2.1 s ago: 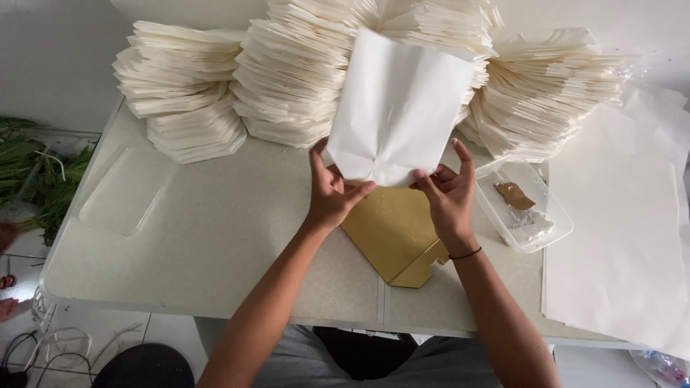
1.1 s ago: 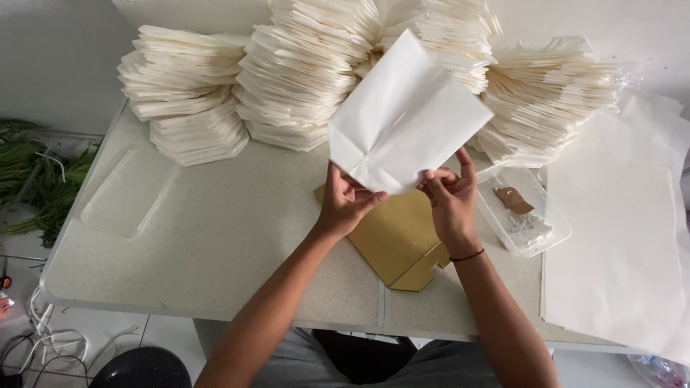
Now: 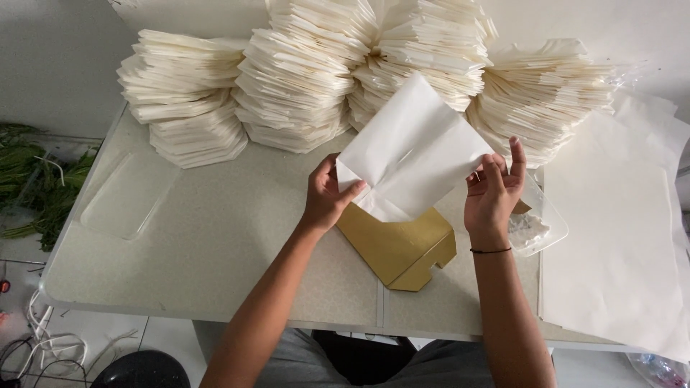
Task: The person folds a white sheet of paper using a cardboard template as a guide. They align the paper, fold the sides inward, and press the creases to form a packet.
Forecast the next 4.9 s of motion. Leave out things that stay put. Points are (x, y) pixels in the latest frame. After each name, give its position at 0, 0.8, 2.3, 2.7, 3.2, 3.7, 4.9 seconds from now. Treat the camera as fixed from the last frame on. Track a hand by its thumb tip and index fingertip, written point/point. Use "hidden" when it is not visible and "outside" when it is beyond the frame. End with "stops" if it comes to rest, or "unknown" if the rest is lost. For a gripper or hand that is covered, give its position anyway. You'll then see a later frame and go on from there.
folded white paper packet: (412, 150) (366, 152) (389, 164) (352, 139) (378, 118) (382, 111) (372, 126)
left hand: (366, 183)/(355, 159) (353, 173)/(335, 166) (365, 168)/(390, 170) (324, 161)/(339, 143) (380, 201)/(372, 179) (368, 186)/(356, 166) (291, 148)/(272, 145)
right hand: (489, 158)/(513, 141) (403, 196)/(434, 148) (393, 194)/(460, 144) (387, 202)/(422, 159) (409, 184)/(451, 146) (399, 190)/(438, 150) (399, 193)/(438, 146)

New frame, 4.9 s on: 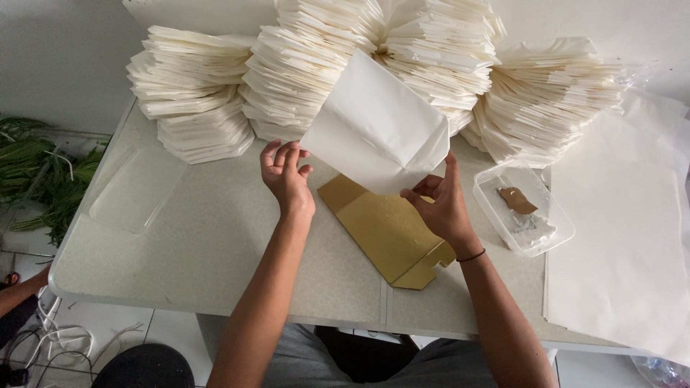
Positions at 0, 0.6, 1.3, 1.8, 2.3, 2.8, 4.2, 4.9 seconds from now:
folded white paper packet: (377, 125) (398, 107) (385, 121) (387, 122) (384, 126) (373, 132) (386, 113) (379, 123)
left hand: (296, 146)/(278, 143) (389, 192)/(380, 180) (382, 192)/(376, 179) (382, 188)/(372, 169) (331, 151)/(309, 139) (320, 148)/(323, 145) (336, 150)/(319, 137) (306, 143)/(289, 133)
right hand: (404, 193)/(444, 146) (403, 189)/(457, 147) (401, 191)/(437, 155) (393, 192)/(427, 157) (391, 195)/(424, 158) (397, 200)/(420, 155) (402, 187)/(434, 150) (403, 190)/(427, 151)

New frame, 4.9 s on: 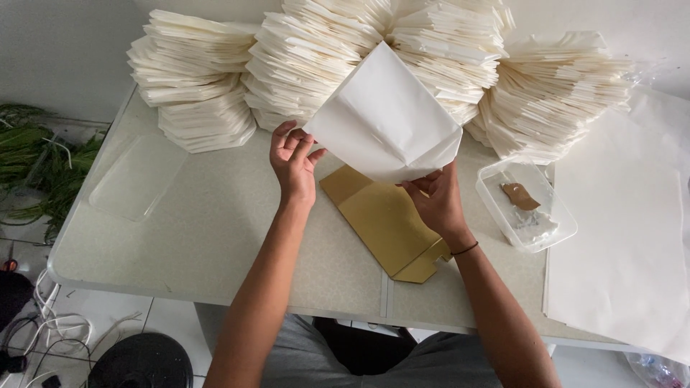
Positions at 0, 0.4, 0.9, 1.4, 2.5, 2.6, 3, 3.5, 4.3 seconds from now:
folded white paper packet: (384, 116) (382, 117) (431, 100) (430, 112) (409, 103) (406, 102) (394, 112) (397, 112) (405, 108)
left hand: (309, 135)/(292, 124) (305, 136)/(285, 126) (338, 145)/(331, 127) (390, 183)/(389, 181) (377, 167)/(362, 155) (372, 169)/(356, 150) (384, 176)/(353, 139) (380, 179)/(348, 133) (382, 176)/(340, 133)
right hand: (406, 184)/(432, 146) (408, 183)/(433, 148) (413, 175)/(445, 147) (391, 179)/(398, 174) (407, 178)/(428, 156) (407, 179)/(431, 152) (402, 183)/(431, 151) (423, 172)/(448, 144) (420, 172)/(441, 145)

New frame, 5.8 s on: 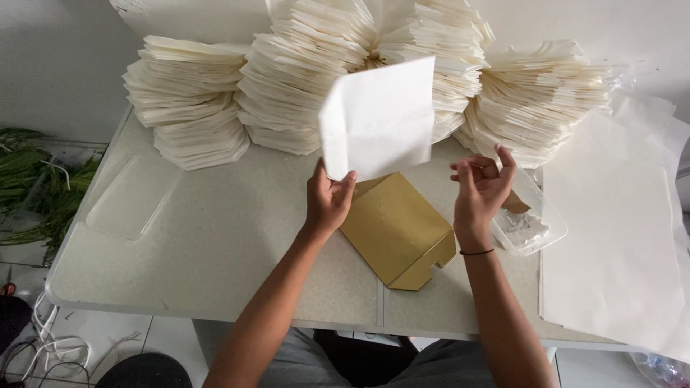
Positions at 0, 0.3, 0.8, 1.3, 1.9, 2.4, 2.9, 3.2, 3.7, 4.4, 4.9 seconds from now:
folded white paper packet: (378, 119) (389, 157) (393, 178) (415, 174) (391, 177) (384, 170) (376, 151) (373, 122) (397, 117) (390, 122) (410, 135)
left hand: (353, 175)/(337, 157) (339, 168)/(343, 161) (356, 181)/(349, 156) (383, 199)/(382, 187) (387, 203)/(390, 199) (355, 180)/(361, 182) (304, 159)/(305, 158) (306, 160)/(306, 158) (370, 183)/(349, 165) (376, 191)/(339, 158) (383, 205)/(356, 161)
right hand: (462, 161)/(498, 145) (434, 171)/(503, 165) (435, 182)/(447, 183) (424, 188)/(425, 185) (394, 202)/(399, 200) (412, 178)/(423, 173) (447, 163)/(480, 150) (391, 194)/(434, 151) (398, 186)/(434, 153) (412, 177)/(436, 156) (469, 160)/(494, 145)

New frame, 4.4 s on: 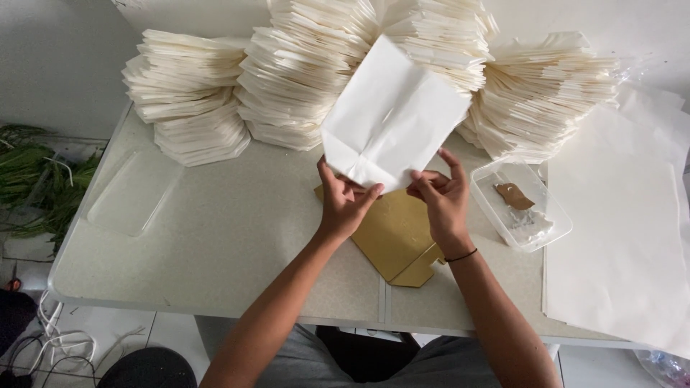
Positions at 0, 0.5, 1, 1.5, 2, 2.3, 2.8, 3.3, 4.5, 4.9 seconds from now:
folded white paper packet: (394, 116) (414, 130) (413, 129) (261, 79) (157, 46) (180, 29) (195, 50) (195, 48) hidden hidden
gold cardboard template: (389, 225) (389, 225) (389, 225) (389, 225) (389, 225) (389, 225) (389, 225) (389, 225) (394, 217) (378, 240)
left hand: (379, 187)/(342, 154) (387, 201)/(359, 157) (374, 185)/(354, 155) (274, 151)/(234, 141) (173, 77)/(121, 83) (160, 28)/(123, 19) (206, 62)/(201, 49) (217, 69)/(168, 25) (372, 213)/(369, 177) (378, 216)/(377, 199)
right hand: (416, 173)/(441, 151) (473, 155)/(499, 140) (496, 151)/(517, 144) (390, 194)/(396, 170) (385, 201)/(385, 175) (384, 199)/(384, 176) (383, 198)/(383, 177) (385, 196)/(386, 177) (501, 219)/(513, 176) (627, 313)/outside

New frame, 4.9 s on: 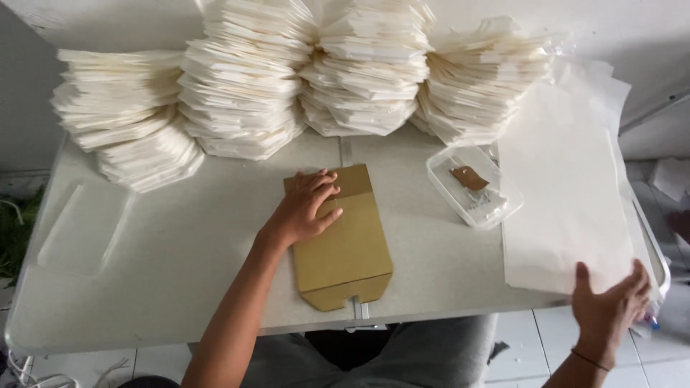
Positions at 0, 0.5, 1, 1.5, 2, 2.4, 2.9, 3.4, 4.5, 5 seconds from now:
flat white paper sheet: (564, 205) (564, 205) (556, 215) (548, 213) (550, 214) (550, 211) (553, 211) (551, 217) hidden hidden
left hand: (340, 211)/(338, 193) (333, 198)/(335, 190) (334, 198)/(336, 190) (334, 197)/(335, 189) (334, 196)/(336, 188) (334, 195)/(337, 187) (335, 194)/(337, 186) (336, 193)/(338, 185) (340, 189)/(344, 171) (338, 187)/(340, 170)
right hand: (580, 268)/(638, 262) (592, 272)/(659, 275) (609, 274)/(658, 269) (607, 277)/(652, 266) (619, 276)/(665, 262) (616, 278)/(659, 266) (637, 279)/(668, 264) (651, 282)/(671, 265) unknown

